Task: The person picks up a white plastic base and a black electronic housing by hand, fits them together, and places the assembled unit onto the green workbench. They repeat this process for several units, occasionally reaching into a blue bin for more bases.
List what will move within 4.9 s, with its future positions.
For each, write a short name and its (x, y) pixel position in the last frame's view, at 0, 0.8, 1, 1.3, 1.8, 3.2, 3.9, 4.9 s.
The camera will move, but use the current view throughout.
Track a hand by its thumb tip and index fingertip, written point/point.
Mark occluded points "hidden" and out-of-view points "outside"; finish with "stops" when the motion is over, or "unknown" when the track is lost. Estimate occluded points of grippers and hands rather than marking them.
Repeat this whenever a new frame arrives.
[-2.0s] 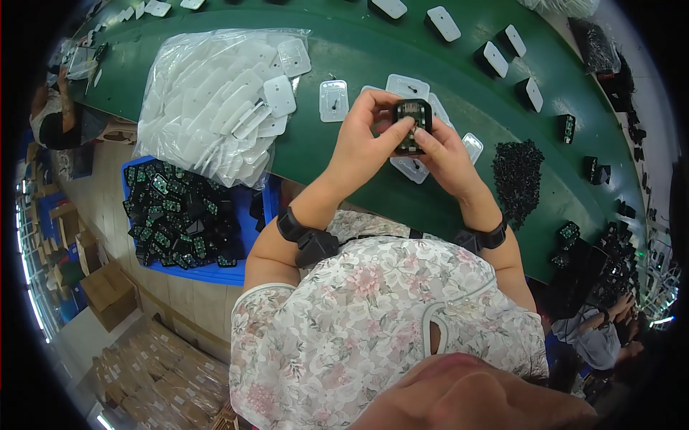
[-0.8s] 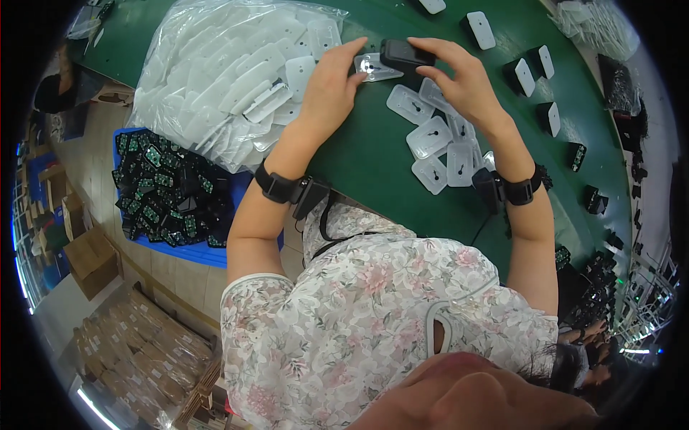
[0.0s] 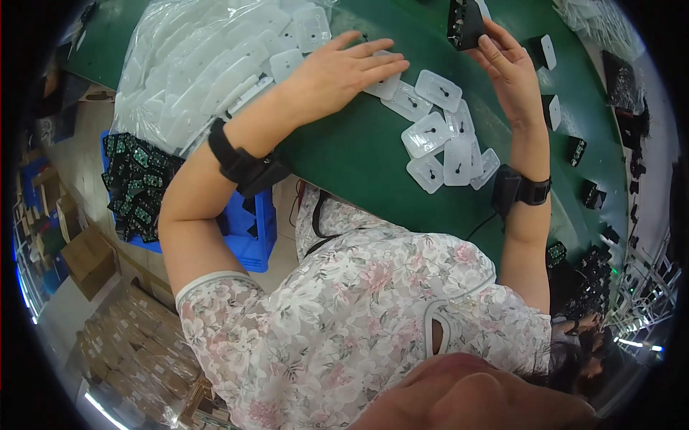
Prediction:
black electronic housing: (465, 24) (394, 52) (381, 54) (375, 57) (369, 64) hidden hidden hidden
white plastic base: (382, 77) (370, 61) (369, 69) (366, 71) hidden (547, 78) hidden hidden
black electronic housing: (575, 150) (575, 150) (575, 150) (575, 150) (575, 150) (575, 150) (574, 133) (477, 58)
white plastic base: (438, 90) (438, 90) (438, 90) (438, 90) (438, 90) (438, 90) (422, 60) (423, 51)
left hand: (361, 74)/(403, 59) (354, 52)/(369, 19) (337, 55)/(379, 30) (329, 68)/(371, 36) (329, 73)/(364, 44) (417, 64)/(425, 47) (402, 70)/(424, 40) (400, 49)/(431, 25)
right hand: (487, 39)/(478, 21) (407, 66)/(408, 33) (387, 65)/(388, 36) (383, 67)/(382, 39) (378, 78)/(376, 49) (550, 69)/(550, 61) (552, 111)/(567, 110) (466, 70)/(463, 38)

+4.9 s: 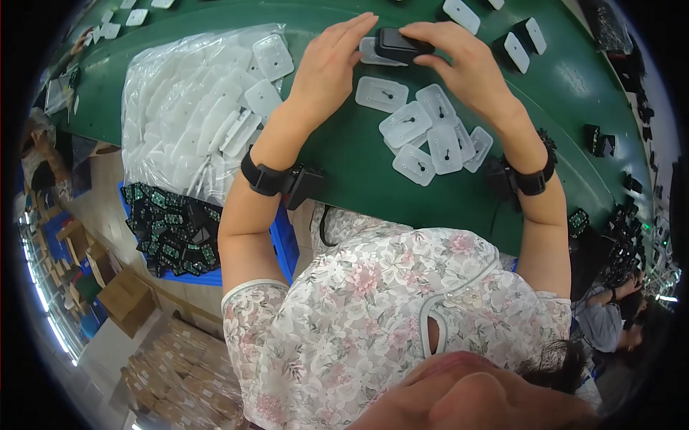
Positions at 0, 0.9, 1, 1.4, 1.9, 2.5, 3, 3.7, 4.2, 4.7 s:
black electronic housing: (402, 45) (376, 55) (376, 54) (369, 58) (396, 45) hidden hidden hidden hidden hidden
white plastic base: (377, 53) (377, 69) (378, 67) (434, 60) (491, 60) (539, 65) (529, 57) stops
black electronic housing: hidden hidden hidden hidden hidden hidden (565, 207) (561, 197) (545, 197) (454, 55)
white plastic base: (381, 94) (381, 94) (381, 94) (381, 94) (381, 94) (381, 94) (351, 87) (322, 73) (334, 61) (357, 64)
left hand: (357, 56)/(376, 25) (336, 70)/(367, 40) (335, 66)/(370, 35) (341, 73)/(373, 41) (351, 61)/(369, 31) (386, 66)/(398, 46) (328, 96)/(344, 69) (312, 86)/(312, 62) (323, 78)/(324, 48) (342, 81)/(344, 47)
right hand: (425, 58)/(411, 28) (399, 63)/(384, 42) (400, 63)/(384, 39) (389, 66)/(376, 40) (396, 46)/(390, 22) (541, 57)/(537, 46) (544, 70)/(549, 67) (552, 188)/(561, 187) (546, 200)/(555, 188) (452, 60)/(456, 36)

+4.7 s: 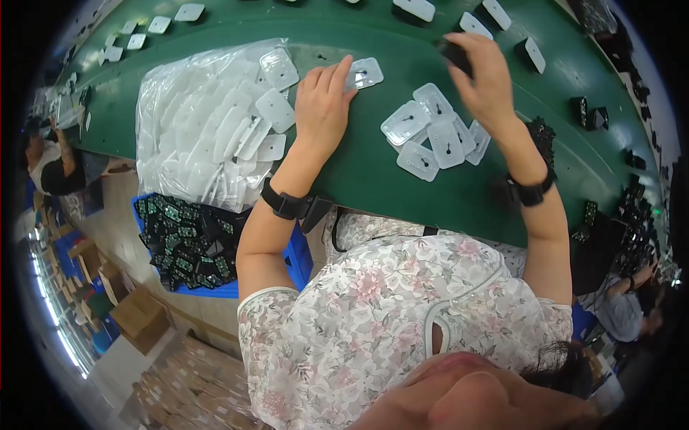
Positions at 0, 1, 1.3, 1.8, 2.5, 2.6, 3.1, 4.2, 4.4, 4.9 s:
black electronic housing: (456, 56) (360, 75) (362, 72) (449, 40) (541, 67) (544, 70) (538, 64) stops
white plastic base: (363, 73) (360, 89) (396, 70) (456, 44) (550, 68) (553, 71) (543, 57) stops
black electronic housing: (580, 112) (580, 112) (580, 112) (580, 112) (580, 112) (580, 112) (580, 93) (363, 88) (361, 89) (372, 41)
white plastic base: (405, 121) (405, 121) (405, 121) (405, 121) (405, 121) (405, 121) (399, 117) (361, 102) (366, 90) (381, 56)
left hand: (350, 91)/(349, 57) (336, 96)/(351, 65) (346, 97)/(351, 66) (435, 64)/(433, 53) (355, 105)/(357, 87) (350, 112)/(351, 92) (386, 134)/(388, 96) (334, 112)/(353, 80) (335, 116)/(355, 84) (375, 81)/(364, 64)
right hand: (455, 62)/(456, 36) (384, 79)/(368, 60) (385, 78)/(368, 59) (462, 47)/(464, 18) (545, 64)/(542, 55) (559, 71)/(559, 62) (567, 90)/(577, 72) (387, 93)/(370, 72) (388, 98)/(368, 75) (394, 69)/(390, 39)

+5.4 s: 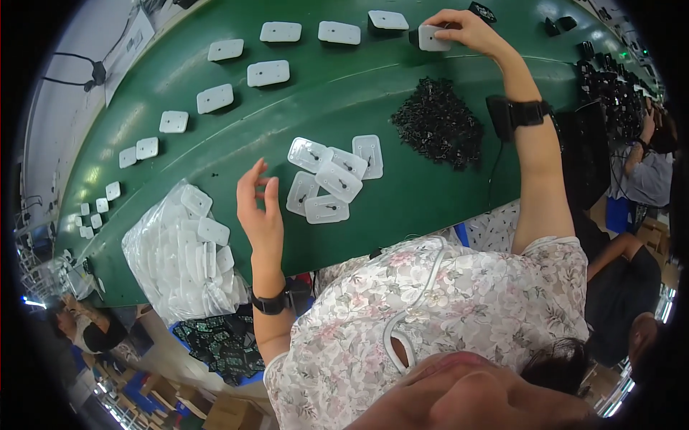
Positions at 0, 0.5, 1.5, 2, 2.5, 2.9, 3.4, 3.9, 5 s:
black electronic housing: (418, 39) (414, 43) (405, 53) (405, 53) (405, 53) (405, 53) (405, 53) hidden hidden
black electronic housing: hidden hidden (516, 97) (512, 89) (275, 149) (274, 162) (279, 143) outside hidden
white plastic base: (309, 155) (309, 155) (309, 155) (314, 152) (284, 149) (313, 107) (357, 51) (403, 4) (377, 23)
black electronic housing: hidden hidden (472, 18) (472, 18) (472, 18) (472, 18) (472, 18) (472, 18) (465, 30)
left hand: (274, 177)/(263, 158) (257, 200)/(251, 186) (289, 158)/(299, 134) (303, 156)/(307, 125) (287, 155)/(270, 123) (273, 168)/(281, 136) (289, 148)/(273, 125) (318, 122)/(314, 104) (299, 217)/(295, 190)
right hand: (441, 35)/(429, 23) (474, 27)/(472, 16) (511, 96)/(517, 83) (512, 91)/(516, 73) (318, 127)/(299, 108) (309, 143)/(290, 131) (295, 130)/(287, 111) (398, 10)/outside (480, 30)/(458, 17)

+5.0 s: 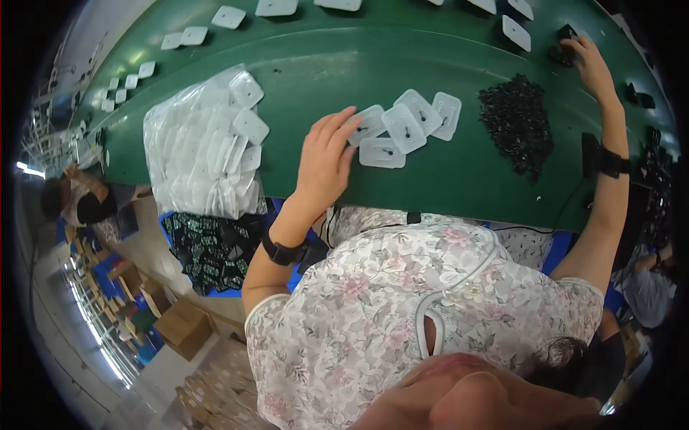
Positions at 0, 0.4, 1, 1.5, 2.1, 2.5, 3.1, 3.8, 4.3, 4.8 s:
black electronic housing: (566, 49) (510, 43) (409, 33) (411, 35) (348, 60) (329, 89) (328, 95) (540, 21) (531, 31) (522, 41)
white plastic base: (367, 124) (367, 123) (321, 119) (323, 118) (337, 89) (325, 102) (442, 50) (549, 29) (535, 36) (535, 36)
black electronic housing: hidden hidden (554, 30) (554, 30) (554, 30) (554, 30) (554, 30) hidden hidden (568, 12)
left hand: (345, 147)/(354, 117) (345, 136)/(355, 106) (316, 122)/(350, 100) (309, 112)/(335, 92) (327, 93)/(323, 77) (302, 104)/(312, 74) (315, 112)/(325, 82) (380, 93)/(381, 67) (361, 147)/(353, 117) (370, 164)/(367, 126)
right hand: (580, 58)/(564, 35) (525, 49)/(517, 24) (422, 39)/(411, 12) (426, 37)/(415, 15) (372, 65)/(359, 37) (348, 93)/(328, 70) (350, 95)/(329, 72) (547, 34)/(543, 15) (548, 20)/(552, 16) (548, 10)/outside

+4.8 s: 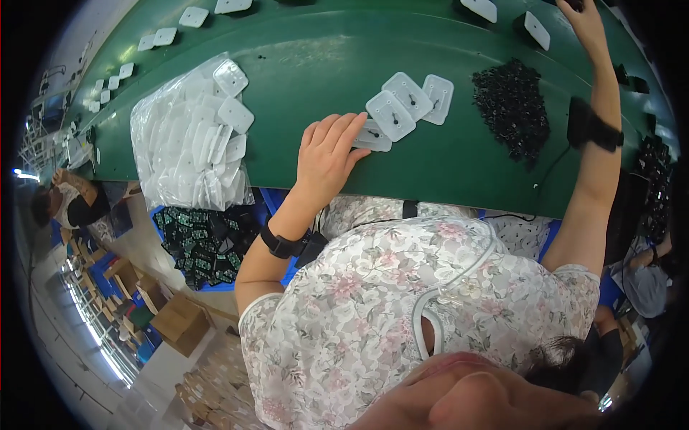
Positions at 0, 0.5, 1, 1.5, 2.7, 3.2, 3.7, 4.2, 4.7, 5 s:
black electronic housing: (573, 4) (400, 22) (337, 58) (339, 67) (571, 42) stops
white plastic base: (371, 135) (329, 75) (331, 77) hidden (575, 36) stops
black electronic housing: hidden hidden hidden hidden hidden (588, 184) (581, 140) (535, 59) (330, 73) (327, 76)
white plastic base: (391, 115) (391, 115) (391, 115) (391, 115) (397, 116) (347, 91) (322, 76) (321, 83) (303, 91) (312, 97)
left hand: (363, 150)/(361, 112) (327, 89)/(315, 60) (311, 86)/(310, 54) (320, 97)/(328, 63) (384, 141)/(374, 91) (339, 107)/(324, 65) (329, 95)/(301, 56) (318, 90)/(341, 56) (301, 98)/(296, 61) (296, 104)/(311, 71)
right hand: (552, 1)/outside (415, 29)/(406, 3) (363, 61)/(337, 41) (370, 66)/(339, 54) (567, 31)/(564, 18) (594, 189)/(598, 168) (575, 140)/(594, 128) (552, 73)/(547, 51) (350, 76)/(332, 55) (345, 78)/(328, 60)

